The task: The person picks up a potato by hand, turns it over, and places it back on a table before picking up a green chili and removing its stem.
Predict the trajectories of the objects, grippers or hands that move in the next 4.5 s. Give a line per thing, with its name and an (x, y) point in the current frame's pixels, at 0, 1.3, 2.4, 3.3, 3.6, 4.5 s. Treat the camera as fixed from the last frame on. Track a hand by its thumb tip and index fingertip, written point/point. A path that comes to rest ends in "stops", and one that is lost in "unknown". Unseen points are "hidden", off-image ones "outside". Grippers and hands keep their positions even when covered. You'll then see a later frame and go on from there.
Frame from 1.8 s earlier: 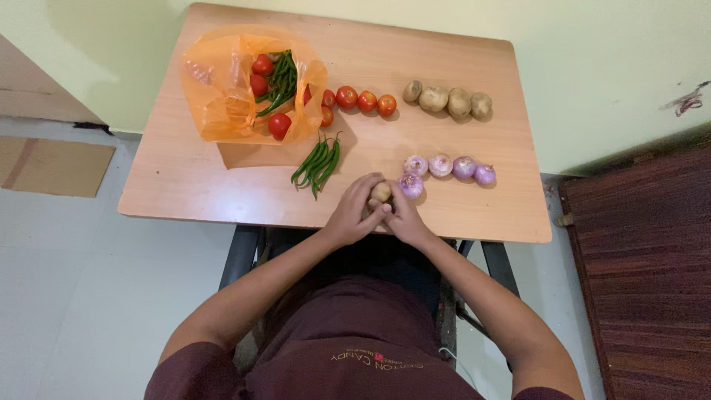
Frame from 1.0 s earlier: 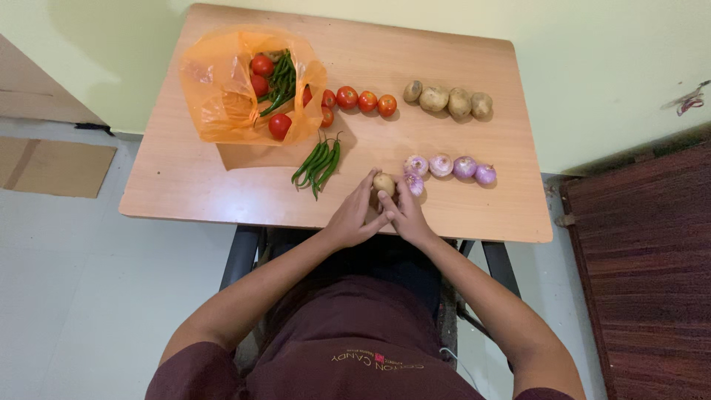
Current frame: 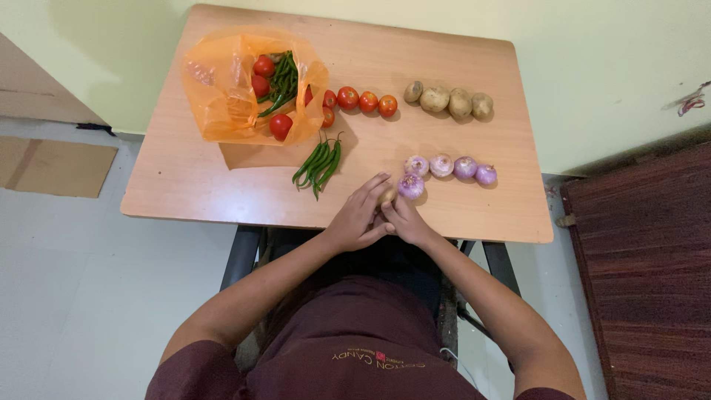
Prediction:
small brown potato: (387, 197) (352, 183) (352, 180) (347, 191) (360, 192) (382, 202)
left hand: (393, 227)/(387, 182) (364, 179)/(366, 176) (359, 174)/(362, 166) (343, 165)/(351, 177) (356, 182)/(367, 181) (392, 226)/(388, 187)
right hand: (386, 203)/(376, 196) (370, 210)/(368, 221) (371, 210)/(367, 223) (374, 206)/(367, 221) (378, 202)/(369, 210) (378, 201)/(374, 191)

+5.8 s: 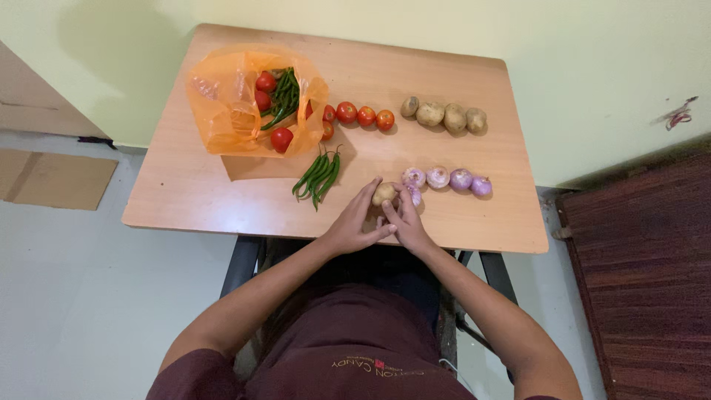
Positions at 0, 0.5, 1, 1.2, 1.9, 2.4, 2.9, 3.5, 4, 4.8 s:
left hand: (393, 230)/(378, 179) (394, 237)/(389, 190) (392, 225)/(381, 181) (391, 226)/(380, 180) (393, 227)/(381, 177) (393, 229)/(377, 176) (394, 231)/(382, 179) (396, 232)/(375, 174) (396, 237)/(380, 177) (381, 212)/(383, 189)
right hand: (385, 202)/(385, 187) (380, 204)/(377, 194) (387, 200)/(379, 194) (386, 200)/(380, 192) (387, 200)/(387, 186) (391, 197)/(389, 181) (378, 206)/(376, 195) (377, 210)/(377, 203) (388, 200)/(381, 193) (392, 204)/(374, 211)

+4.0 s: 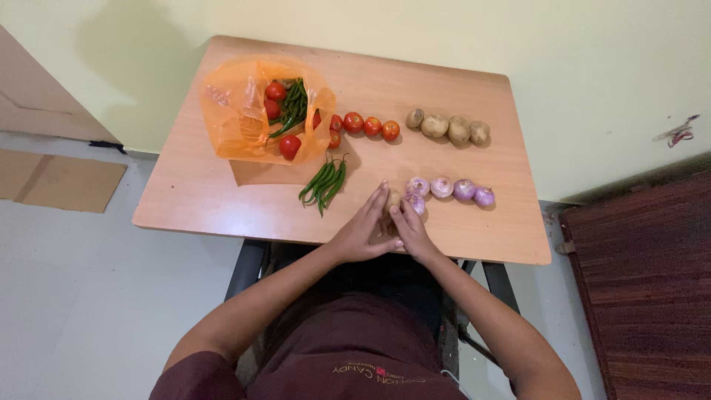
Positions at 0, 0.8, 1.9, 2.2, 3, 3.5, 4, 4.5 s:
small brown potato: (393, 202) (385, 209) (355, 211) (364, 205) (385, 209) (386, 210) (387, 204) (383, 209)
left hand: (400, 245)/(385, 186) (386, 220)/(387, 198) (343, 183)/(362, 212) (353, 188)/(369, 207) (382, 222)/(387, 200) (378, 220)/(390, 203) (388, 222)/(384, 191) (392, 228)/(386, 196)
right hand: (392, 208)/(385, 202) (396, 213)/(378, 219) (388, 216)/(373, 228) (380, 220)/(373, 226) (383, 214)/(386, 196) (380, 219)/(388, 194) (386, 216)/(396, 198) (385, 221)/(393, 198)

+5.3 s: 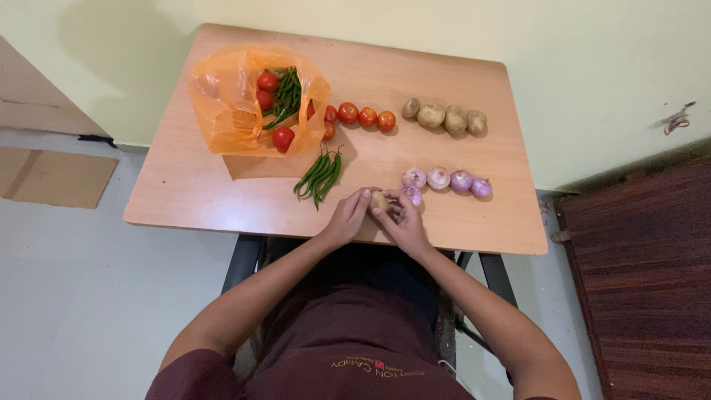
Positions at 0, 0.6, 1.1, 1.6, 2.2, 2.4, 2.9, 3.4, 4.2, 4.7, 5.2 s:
small brown potato: (378, 203) (391, 204) (388, 214) (358, 195) (358, 217) (361, 211) (371, 201) (381, 206) (381, 197) (366, 191) (401, 144)
left hand: (369, 194)/(379, 194) (385, 217)/(387, 196) (391, 236)/(391, 196) (368, 196)/(367, 187) (358, 191)/(364, 213) (352, 188)/(366, 208) (375, 209)/(374, 193) (379, 215)/(383, 184) (377, 211)/(378, 182) (374, 204)/(366, 176) (410, 158)/(404, 129)
right hand: (378, 211)/(381, 196) (394, 201)/(386, 195) (400, 199)/(386, 201) (385, 204)/(382, 211) (382, 206)/(376, 219) (373, 216)/(376, 227) (383, 205)/(377, 208) (383, 206)/(379, 196) (385, 206)/(384, 182) (387, 203)/(385, 190) (384, 219)/(382, 233)

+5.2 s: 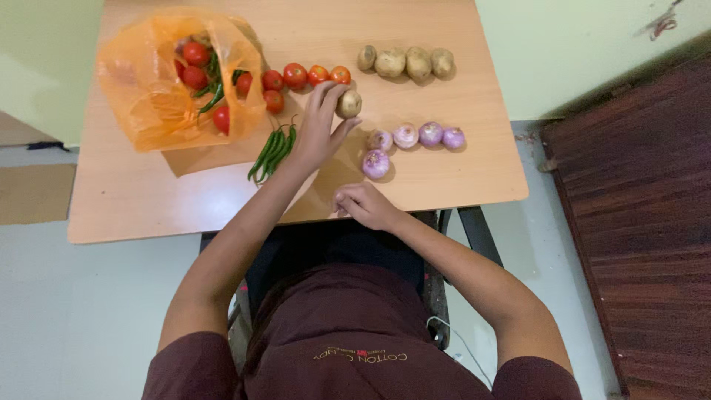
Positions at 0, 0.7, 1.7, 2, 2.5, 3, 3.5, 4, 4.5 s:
small brown potato: (349, 103) (367, 92) (375, 79) (365, 85) stops
left hand: (357, 121)/(345, 87) (376, 107)/(363, 85) (377, 92)/(367, 79) (256, 45)/(243, 63) (203, 87)/(190, 92) (197, 85)/(188, 65) (230, 99)/(218, 91) (218, 99)/(206, 85) (222, 108)/(208, 101)
right hand: (337, 195)/(339, 209) (336, 202)/(342, 213) (335, 203)/(340, 213) (337, 206)/(344, 215) (333, 205)/(339, 216) (329, 206)/(337, 216) stops

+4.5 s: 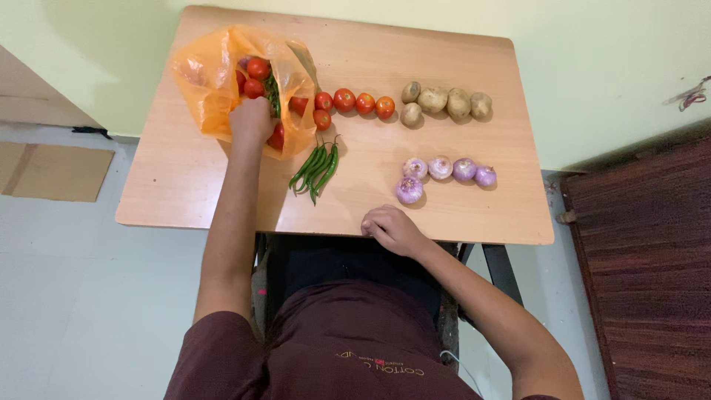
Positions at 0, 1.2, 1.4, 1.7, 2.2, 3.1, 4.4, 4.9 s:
long green chili: hidden (231, 39) (342, 67) (361, 150) (369, 166) (358, 169) (357, 178) (366, 206)
left hand: (275, 123)/(264, 115) (235, 69)/(221, 77) (328, 107)/(328, 111) (362, 173)/(366, 170) (369, 189)/(371, 181) (372, 197)/(377, 187) (361, 183)/(374, 182) (374, 207)/(383, 190)
right hand: (365, 225)/(370, 233) (366, 222)/(371, 233) (369, 216)/(368, 226) (379, 203)/(371, 204) (370, 209)/(371, 214) (373, 203)/(372, 208) (385, 203)/(381, 218) (384, 235)/(402, 238)

